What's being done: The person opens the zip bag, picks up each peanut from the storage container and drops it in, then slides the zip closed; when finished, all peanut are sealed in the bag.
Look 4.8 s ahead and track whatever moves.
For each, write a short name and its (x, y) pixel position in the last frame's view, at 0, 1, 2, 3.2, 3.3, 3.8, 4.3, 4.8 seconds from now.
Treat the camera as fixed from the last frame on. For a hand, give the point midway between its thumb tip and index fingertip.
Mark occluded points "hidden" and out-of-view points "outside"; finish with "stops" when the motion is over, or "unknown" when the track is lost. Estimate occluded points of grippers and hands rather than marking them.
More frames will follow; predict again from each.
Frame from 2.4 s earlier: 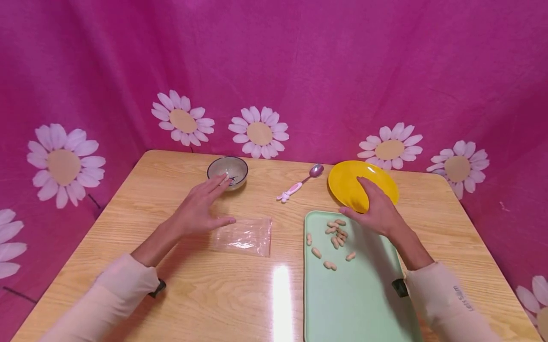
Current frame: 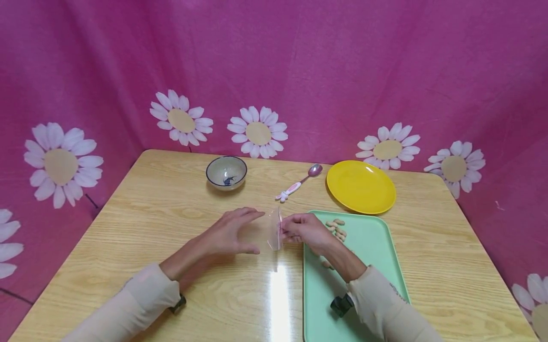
left hand: (267, 228) (283, 228) (277, 227) (278, 227) (280, 230) (285, 232) (286, 221) (283, 222)
right hand: (283, 223) (284, 223) (286, 225) (289, 229) (289, 230) (287, 231) (296, 225) (331, 208)

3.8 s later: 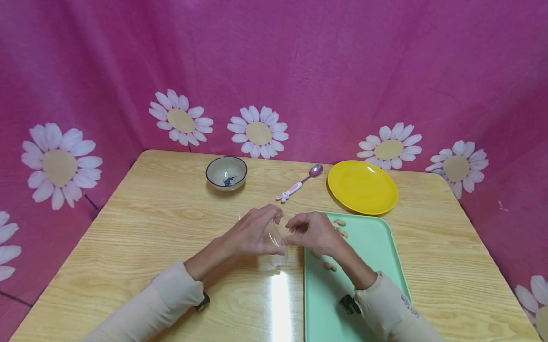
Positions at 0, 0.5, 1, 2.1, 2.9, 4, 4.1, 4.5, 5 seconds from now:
peanut in shell: (340, 222) hidden hidden (340, 220) (299, 212) hidden hidden hidden hidden
left hand: (286, 233) (287, 222) stops
right hand: (288, 232) (297, 226) (332, 209) (342, 217) (305, 211) (309, 218) (312, 221) (311, 231) (312, 235)

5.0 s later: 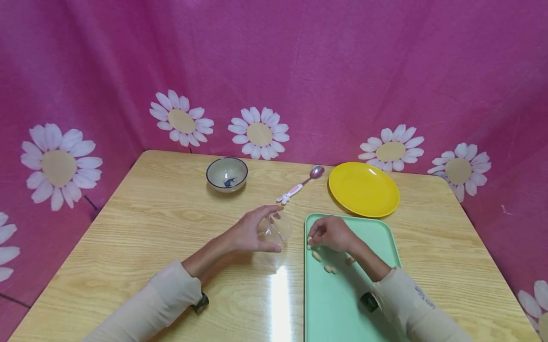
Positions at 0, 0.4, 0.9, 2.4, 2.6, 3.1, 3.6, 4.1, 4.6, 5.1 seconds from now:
peanut in shell: (309, 243) (309, 234) (294, 219) hidden hidden hidden hidden hidden hidden hidden
peanut in shell: (333, 227) (333, 227) (333, 227) (333, 227) (333, 227) (330, 224) (316, 212) (285, 222) hidden hidden
right hand: (312, 237) (312, 227) (300, 216) (336, 218) (336, 222) (334, 220) (320, 213) (292, 220) (294, 222) (320, 221)

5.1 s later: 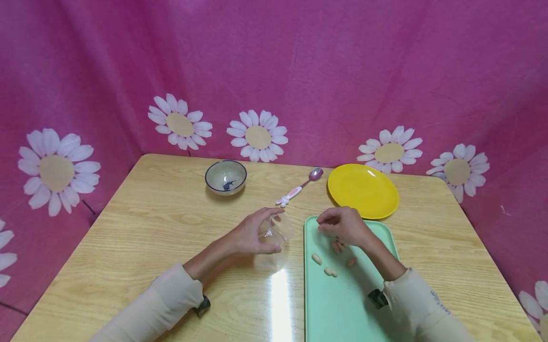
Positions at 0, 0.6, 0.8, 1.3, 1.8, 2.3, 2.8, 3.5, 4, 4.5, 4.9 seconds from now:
peanut in shell: hidden (328, 234) (328, 232) (324, 224) (298, 219) (281, 226) hidden hidden hidden hidden hidden
peanut in shell: (317, 258) (317, 258) (317, 258) (317, 258) (317, 258) (317, 258) (317, 258) (317, 258) (314, 256) (315, 239) (305, 228)
right hand: (320, 223) (329, 230) (329, 230) (326, 222) (302, 218) (287, 223) (301, 224) (317, 248) (313, 252) (316, 238) (308, 225)

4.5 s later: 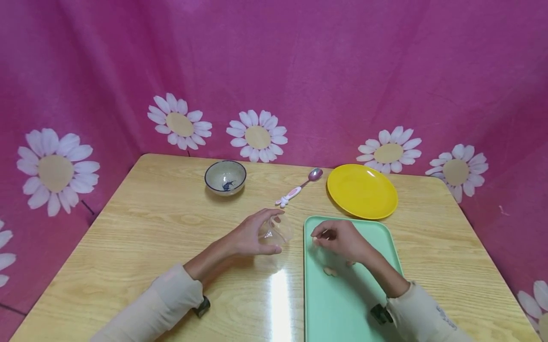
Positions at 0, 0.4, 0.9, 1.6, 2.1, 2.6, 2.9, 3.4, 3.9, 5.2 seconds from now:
peanut in shell: (315, 239) (305, 228) (285, 229) hidden hidden hidden hidden hidden hidden hidden
peanut in shell: hidden hidden hidden hidden (341, 237) (341, 235) (342, 235) (332, 220) (301, 224) hidden
right hand: (315, 238) (308, 225) (289, 226) (320, 221) (343, 230) (343, 234) (344, 232) (335, 220) (306, 221) (329, 226)

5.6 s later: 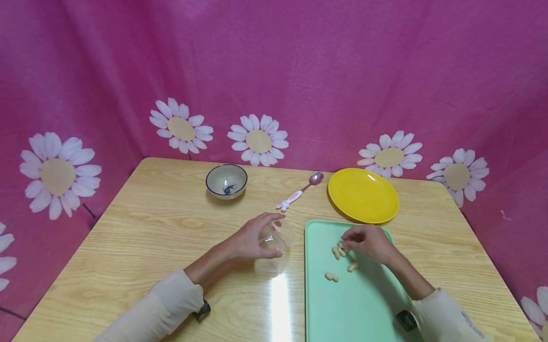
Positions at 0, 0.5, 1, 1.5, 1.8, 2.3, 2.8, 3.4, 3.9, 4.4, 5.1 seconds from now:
peanut in shell: (342, 246) (342, 246) (341, 242) (321, 226) (304, 223) hidden hidden hidden hidden hidden hidden
peanut in shell: (341, 251) (341, 251) (341, 251) (341, 251) (341, 251) (341, 251) (341, 251) (341, 251) (340, 249) (338, 241) (305, 225)
right hand: (343, 238) (344, 244) (343, 241) (324, 226) (308, 222) (295, 227) (319, 230) (337, 241) (338, 245) (337, 237) (305, 221)

